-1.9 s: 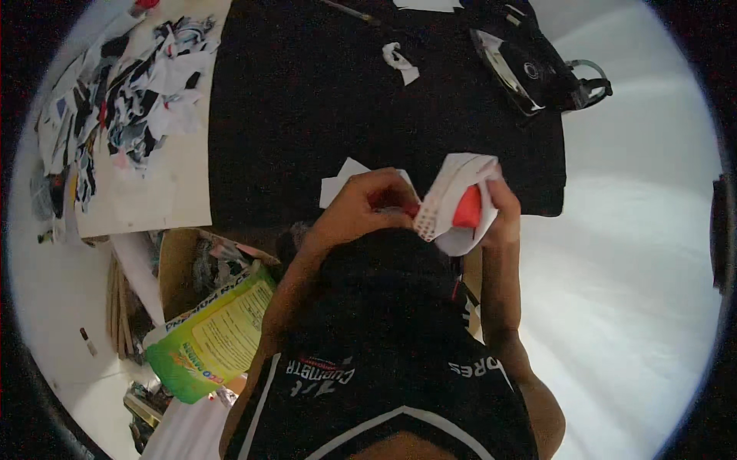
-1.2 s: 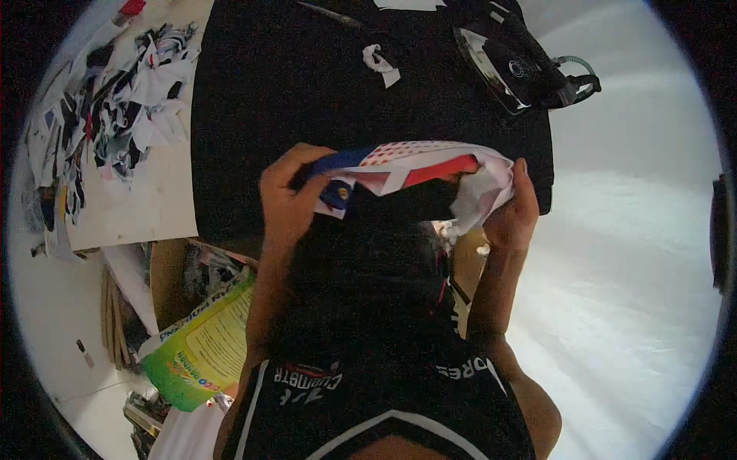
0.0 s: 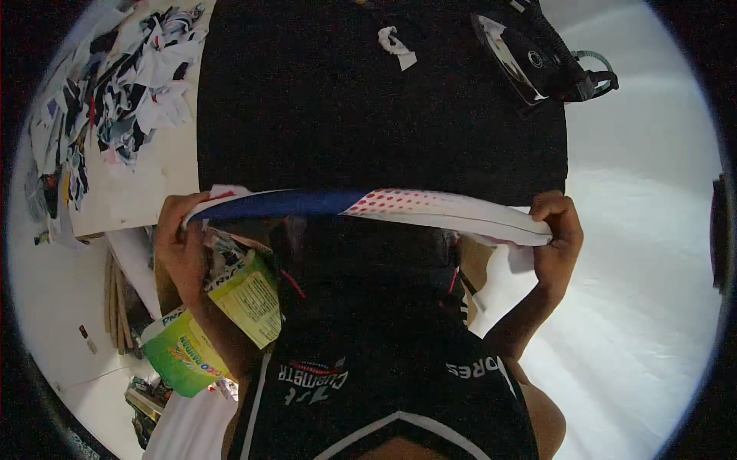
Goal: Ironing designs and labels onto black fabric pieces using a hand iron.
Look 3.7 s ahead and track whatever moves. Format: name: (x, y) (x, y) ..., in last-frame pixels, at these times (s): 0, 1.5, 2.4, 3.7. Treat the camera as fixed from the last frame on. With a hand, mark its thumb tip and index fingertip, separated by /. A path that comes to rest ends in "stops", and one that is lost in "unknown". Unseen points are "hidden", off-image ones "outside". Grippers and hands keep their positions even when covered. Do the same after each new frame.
white fabric panel with blue and red stripes: (368, 207) (349, 154) (359, 161) (359, 161)
left hand: (196, 215)/(202, 194) (234, 172)/(221, 142) (144, 172)/(127, 163) (339, 228)/(329, 159)
right hand: (532, 226)/(538, 214) (438, 155)/(450, 119) (360, 203)/(361, 148) (544, 195)/(540, 184)

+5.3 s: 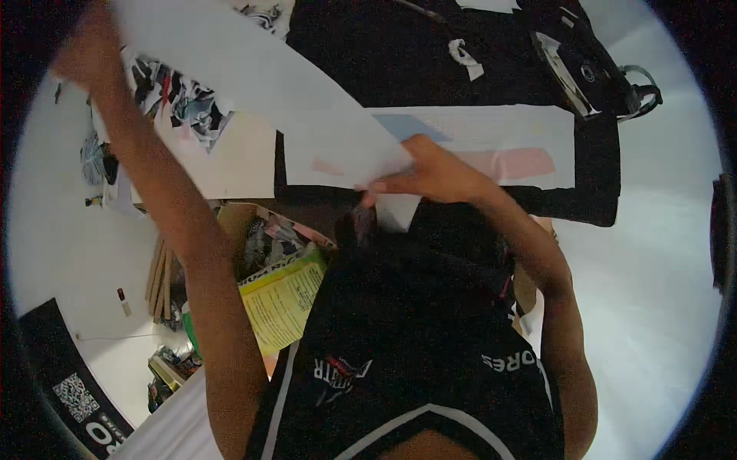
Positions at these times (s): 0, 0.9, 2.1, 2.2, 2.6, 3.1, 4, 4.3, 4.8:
long translucent white interfacing strip: (271, 86) (407, 132) (403, 130) (404, 130) (403, 131) (399, 135) (438, 127) (437, 124) (437, 130)
right hand: (372, 191)/(369, 180) (548, 124)/(554, 117) (553, 125)/(558, 111) (553, 124)/(558, 109) (548, 118)/(555, 106) (532, 112)/(544, 101) (366, 149)/(368, 122) (367, 145)/(370, 120) (368, 156)/(366, 126)

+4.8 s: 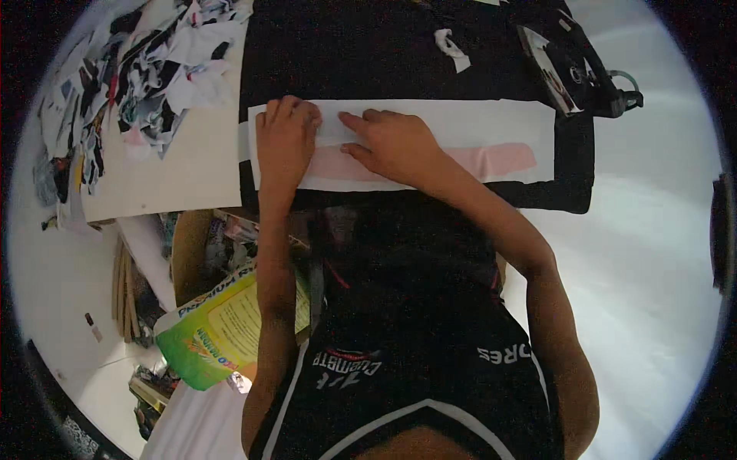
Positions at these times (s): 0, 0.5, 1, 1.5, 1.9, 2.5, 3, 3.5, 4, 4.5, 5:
small white interfacing scrap: hidden hidden hidden hidden hidden hidden (275, 185) (255, 87) stops
left hand: (313, 122)/(309, 113) (313, 122)/(312, 102) (312, 119)/(307, 105) (310, 116)/(306, 108) (310, 110)/(304, 105) (303, 116)/(304, 109) (265, 156)/(260, 150) (196, 96)/(195, 85) (310, 119)/(299, 105) (315, 114)/(304, 110) (315, 112)/(303, 113)
right hand: (350, 149)/(348, 117) (332, 144)/(328, 112) (330, 148)/(327, 109) (330, 151)/(324, 111) (330, 151)/(324, 109) (323, 153)/(324, 115) (327, 161)/(328, 110) (381, 143)/(384, 107) (455, 157)/(457, 134) (522, 126)/(534, 123) (524, 126)/(534, 124)

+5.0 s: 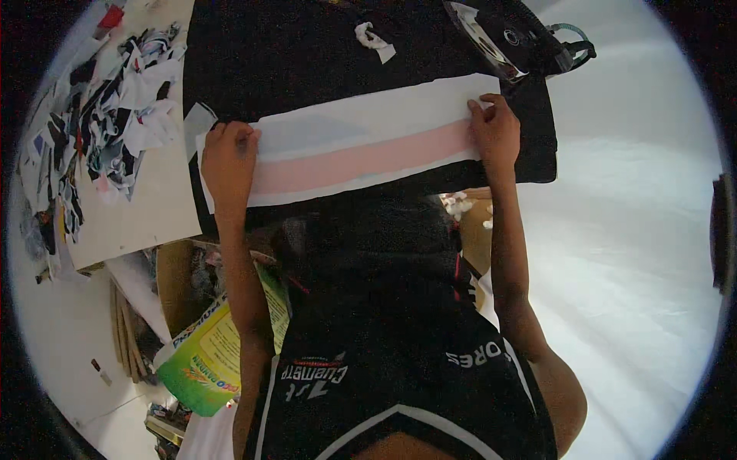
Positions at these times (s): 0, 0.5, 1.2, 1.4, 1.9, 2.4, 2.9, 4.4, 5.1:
black and chrome clothes iron: (503, 38) (503, 38) (503, 38) (503, 38) (511, 38) (514, 72) (508, 109) (445, 79) (419, 95)
left hand: (256, 133)/(246, 136) (252, 140)/(241, 127) (244, 166)/(221, 137) (243, 165)/(223, 136) (246, 158)/(229, 132) (251, 157)/(238, 135) (253, 154)/(241, 130) (253, 151)/(241, 129) (251, 159)/(230, 132)
right hand: (472, 104)/(484, 100) (480, 108)/(488, 99) (473, 130)/(488, 111) (503, 93)/(513, 80) outside (489, 8)/(521, 41) (484, 48)/(505, 71) (401, 43)/(431, 19) (385, 81)/(405, 40)

